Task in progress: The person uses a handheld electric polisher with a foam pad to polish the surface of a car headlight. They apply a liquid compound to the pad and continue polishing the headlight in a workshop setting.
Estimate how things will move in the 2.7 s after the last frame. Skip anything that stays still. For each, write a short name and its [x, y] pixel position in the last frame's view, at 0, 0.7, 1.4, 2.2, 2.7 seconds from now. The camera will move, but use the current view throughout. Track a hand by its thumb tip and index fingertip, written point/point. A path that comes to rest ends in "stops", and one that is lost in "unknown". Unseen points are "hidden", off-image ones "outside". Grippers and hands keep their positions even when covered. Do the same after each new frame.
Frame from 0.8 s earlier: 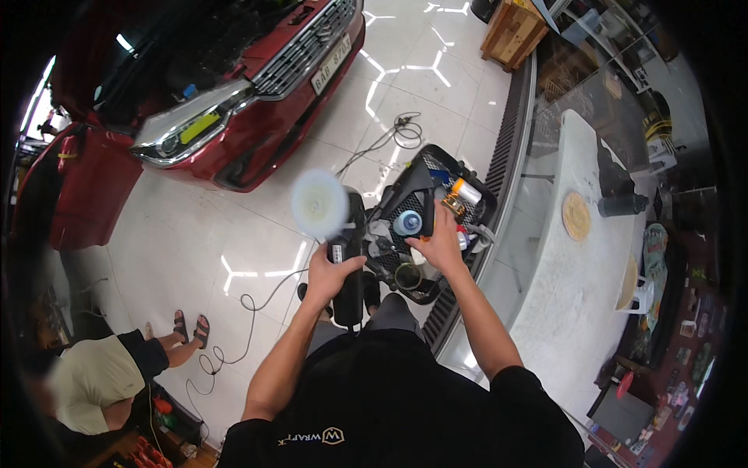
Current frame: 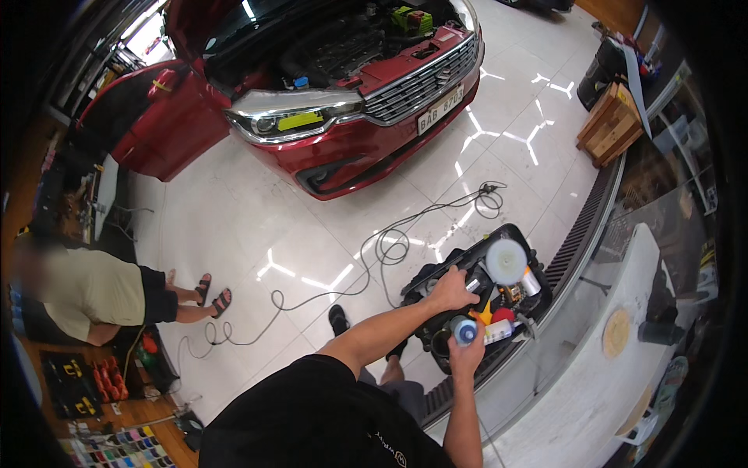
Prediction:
black electric polisher with foam pad: [475, 284] [473, 282] [473, 285] [209, 211] hidden
left hand: [474, 300]/[461, 276] [473, 303]/[454, 281] [474, 306]/[452, 280] [179, 232]/[225, 260] [109, 240]/[109, 238]
right hand: [453, 336]/[475, 320] [460, 325]/[483, 312] [456, 332]/[486, 318] [379, 292]/[399, 266] [214, 210]/[219, 203]

